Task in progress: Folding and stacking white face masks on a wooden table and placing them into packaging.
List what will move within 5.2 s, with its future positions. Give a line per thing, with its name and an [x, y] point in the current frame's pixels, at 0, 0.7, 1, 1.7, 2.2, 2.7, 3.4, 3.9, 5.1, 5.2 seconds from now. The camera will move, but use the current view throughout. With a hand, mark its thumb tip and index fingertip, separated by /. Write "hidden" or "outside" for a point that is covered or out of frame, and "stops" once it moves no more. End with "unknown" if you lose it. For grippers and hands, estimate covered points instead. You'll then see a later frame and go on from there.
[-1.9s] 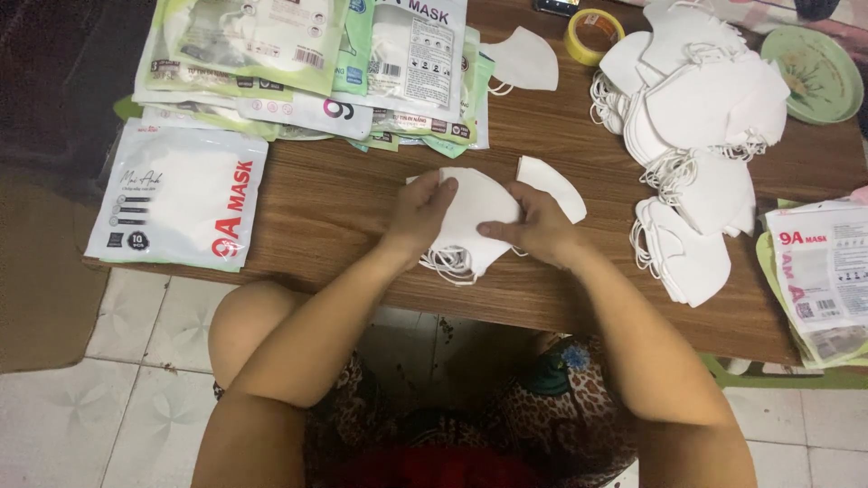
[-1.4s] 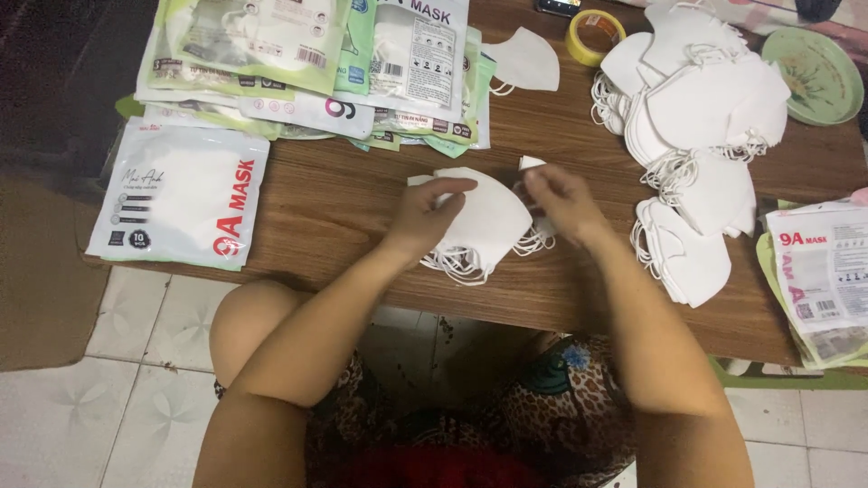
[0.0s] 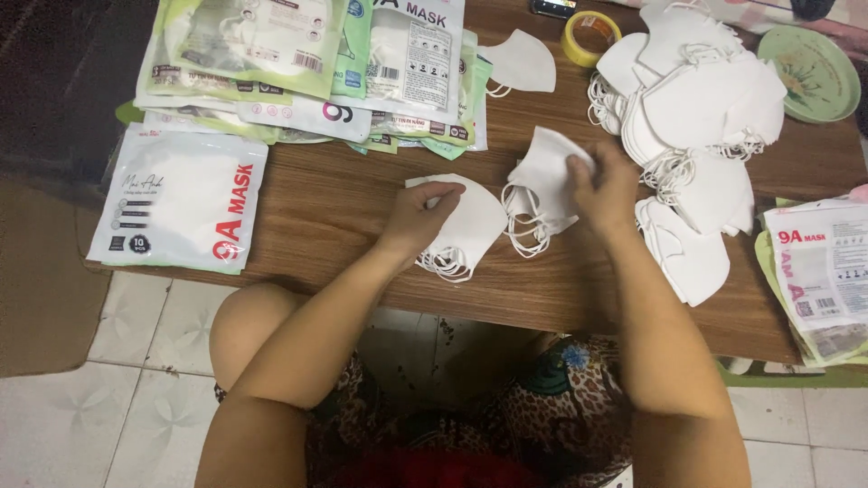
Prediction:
folded white face mask: [549, 179] [484, 229] [480, 231] [471, 227] [470, 227] [468, 223] hidden hidden hidden hidden
folded white face mask: hidden [548, 191] [548, 191] [540, 195] [540, 206] [553, 184] [486, 237] [478, 226] [461, 222] [462, 223]
left hand: [458, 190]/[461, 185] [473, 193]/[472, 194] [470, 191]/[473, 205] [460, 189]/[465, 199] [463, 189]/[467, 197] [453, 188]/[457, 194] [467, 190]/[472, 209] [455, 189]/[461, 205] [438, 185]/[431, 188] [439, 180]/[429, 181]
right hand: [571, 161]/[579, 153] [492, 204]/[494, 205] [488, 206]/[489, 209] [529, 210]/[559, 166] [545, 199]/[551, 184] [579, 156]/[583, 151] [486, 211]/[490, 211] [513, 186]/[512, 187] [564, 171]/[568, 164] [574, 161]/[582, 155]

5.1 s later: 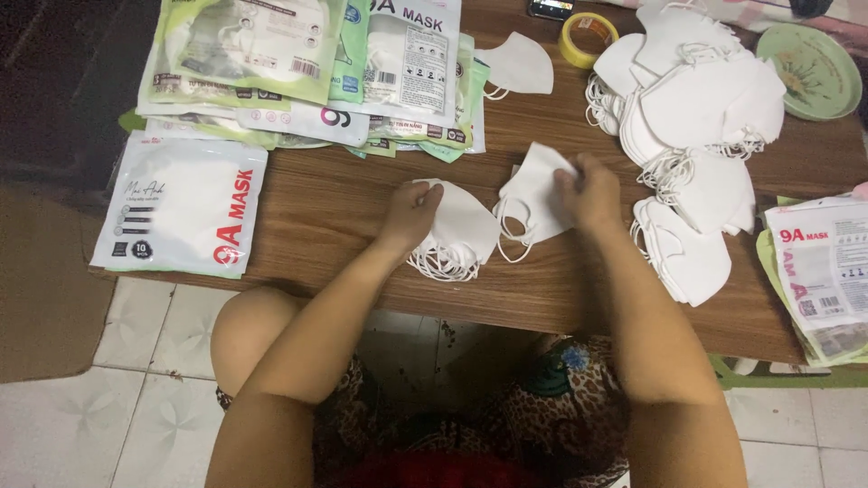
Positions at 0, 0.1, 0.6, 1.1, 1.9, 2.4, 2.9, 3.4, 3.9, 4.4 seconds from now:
folded white face mask: [541, 194] [548, 188] [516, 216] [490, 230] [481, 234] [477, 223] [472, 220] [464, 216] hidden hidden
folded white face mask: hidden hidden hidden [537, 193] [537, 193] [539, 203] [541, 197] [541, 186] [483, 224] [474, 216]
left hand: [438, 187]/[431, 190] [438, 182]/[429, 183] [458, 186]/[468, 196] [464, 195]/[471, 207] [466, 197]/[473, 207] [453, 184]/[460, 188] [447, 185]/[455, 187] [447, 183]/[453, 184] [455, 182]/[462, 187] [449, 180]/[458, 180]
right hand: [563, 171]/[567, 164] [573, 161]/[581, 155] [523, 193]/[528, 191] [495, 206]/[501, 208] [481, 212]/[489, 212] [541, 200]/[564, 180] [548, 198]/[558, 186] [547, 180]/[555, 173] [485, 209]/[493, 207] [476, 206]/[499, 161]

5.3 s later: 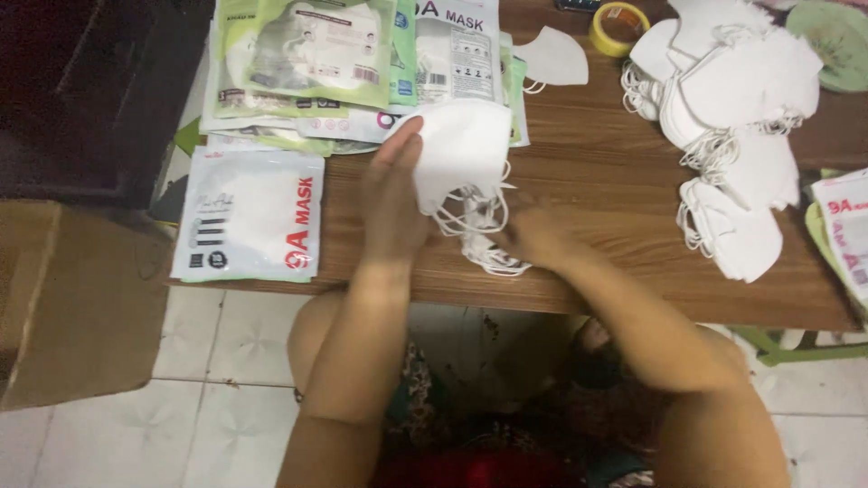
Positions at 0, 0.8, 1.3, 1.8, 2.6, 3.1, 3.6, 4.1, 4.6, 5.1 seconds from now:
stack of folded white masks: [461, 152] [476, 189] [492, 184] [522, 192] [529, 189] [522, 190] [524, 189] [527, 192] [532, 185] [518, 179]
pile of white masks with tangled loops: [488, 233] [540, 199] [523, 207] [567, 199] [579, 187] stops
left hand: [415, 142]/[416, 118] [456, 161]/[459, 150] [476, 149]/[477, 143] [512, 167]/[513, 154] [525, 162]/[523, 155] [518, 160]/[517, 153] [518, 158]/[517, 153] [520, 163]/[517, 157] [520, 163]/[523, 150] [522, 155]/[522, 152]
right hand: [481, 230]/[486, 214] [540, 187]/[552, 180] [526, 192]/[532, 170] [572, 184]/[576, 161] [581, 172]/[585, 153] [580, 173]/[589, 150] [580, 175]/[584, 152] [583, 173]/[588, 146] [584, 172]/[589, 155] [578, 169]/[580, 157]

